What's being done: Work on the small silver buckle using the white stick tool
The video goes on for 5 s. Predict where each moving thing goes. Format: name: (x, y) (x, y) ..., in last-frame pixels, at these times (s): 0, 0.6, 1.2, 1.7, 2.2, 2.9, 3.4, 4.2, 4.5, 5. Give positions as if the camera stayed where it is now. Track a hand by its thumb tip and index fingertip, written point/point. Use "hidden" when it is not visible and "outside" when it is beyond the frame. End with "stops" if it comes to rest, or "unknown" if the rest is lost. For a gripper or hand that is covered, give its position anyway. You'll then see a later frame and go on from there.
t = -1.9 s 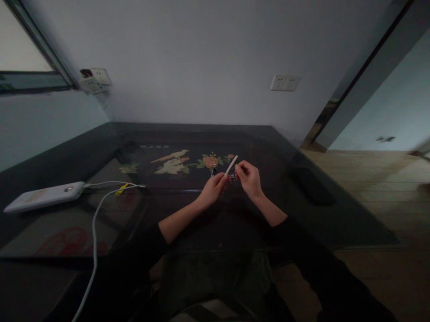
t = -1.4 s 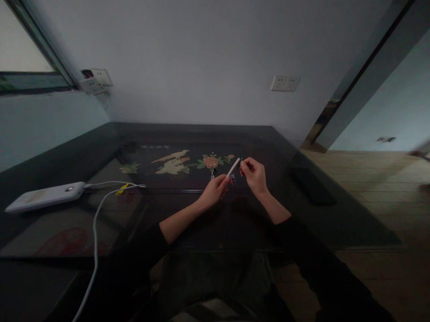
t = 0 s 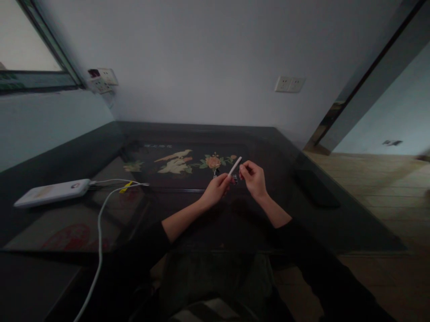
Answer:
small silver buckle: (240, 165) (241, 164) (240, 165) (248, 160) (242, 164) (246, 161) (242, 164) (249, 159) (244, 163) (239, 166)
right hand: (239, 165)/(242, 174) (241, 163)/(243, 173) (239, 165)/(242, 174) (248, 160)/(248, 169) (243, 163)/(244, 172) (245, 161)/(246, 169) (241, 164)/(243, 173) (248, 159)/(249, 167) (243, 163)/(245, 171) (239, 165)/(241, 173)

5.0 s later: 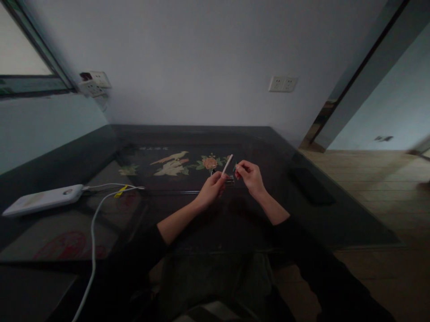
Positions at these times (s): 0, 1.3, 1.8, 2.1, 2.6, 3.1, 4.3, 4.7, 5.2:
white stick tool: (226, 165) (219, 163) (220, 162) (224, 165) (228, 169) (219, 161) (232, 167) stops
small silver buckle: (235, 166) (226, 171) (226, 171) (225, 172) (225, 176) (228, 170) (240, 160) stops
left hand: (229, 175)/(228, 179) (229, 178)/(227, 168) (229, 178)/(227, 166) (229, 181)/(225, 168) (226, 183)/(225, 170) (226, 175)/(220, 166) (229, 179)/(232, 178) stops
right hand: (235, 165)/(237, 173) (226, 172)/(228, 176) (227, 170)/(225, 176) (225, 174)/(223, 170) (224, 177)/(224, 174) (228, 171)/(228, 169) (241, 161)/(243, 158) (242, 160)/(245, 158) (243, 159)/(246, 158)

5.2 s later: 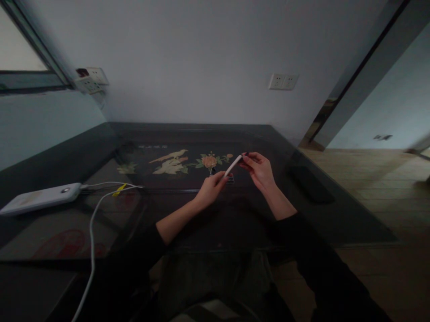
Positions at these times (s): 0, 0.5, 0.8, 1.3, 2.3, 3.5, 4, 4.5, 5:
right hand: (243, 157)/(246, 156) (237, 162)/(241, 160) (239, 161)/(243, 159) (236, 163)/(239, 161) (237, 163)/(240, 161) (243, 157)/(246, 157) (235, 165)/(238, 163) (238, 162)/(241, 161) (243, 158)/(246, 157)

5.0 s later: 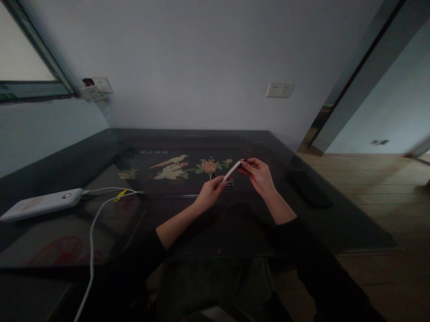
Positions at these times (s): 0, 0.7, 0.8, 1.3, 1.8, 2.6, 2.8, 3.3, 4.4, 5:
small silver buckle: (242, 162) (234, 168) (236, 167) (237, 166) (241, 162) (242, 161) (241, 161) (236, 167) (240, 164) (241, 162)
right hand: (242, 164)/(245, 163) (233, 171)/(237, 169) (235, 169)/(239, 168) (237, 168)/(240, 166) (240, 165)/(243, 163) (241, 163)/(244, 162) (241, 163)/(244, 163) (236, 168)/(240, 167) (240, 165)/(243, 164) (240, 164)/(244, 164)

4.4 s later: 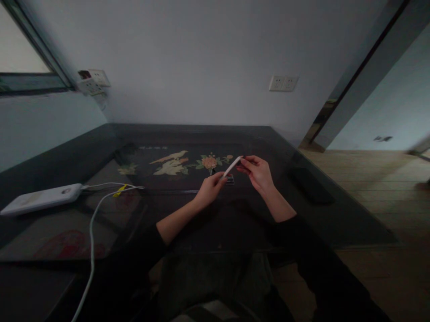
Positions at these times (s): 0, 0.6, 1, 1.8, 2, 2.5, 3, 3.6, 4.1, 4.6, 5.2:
right hand: (241, 160)/(244, 160) (241, 160)/(245, 159) (234, 165)/(238, 164) (235, 165)/(238, 164) (241, 160)/(245, 159) (234, 166)/(238, 165) (240, 162)/(243, 161) (240, 161)/(243, 161) (242, 159)/(246, 159) (236, 163)/(240, 163) (235, 164)/(239, 163)

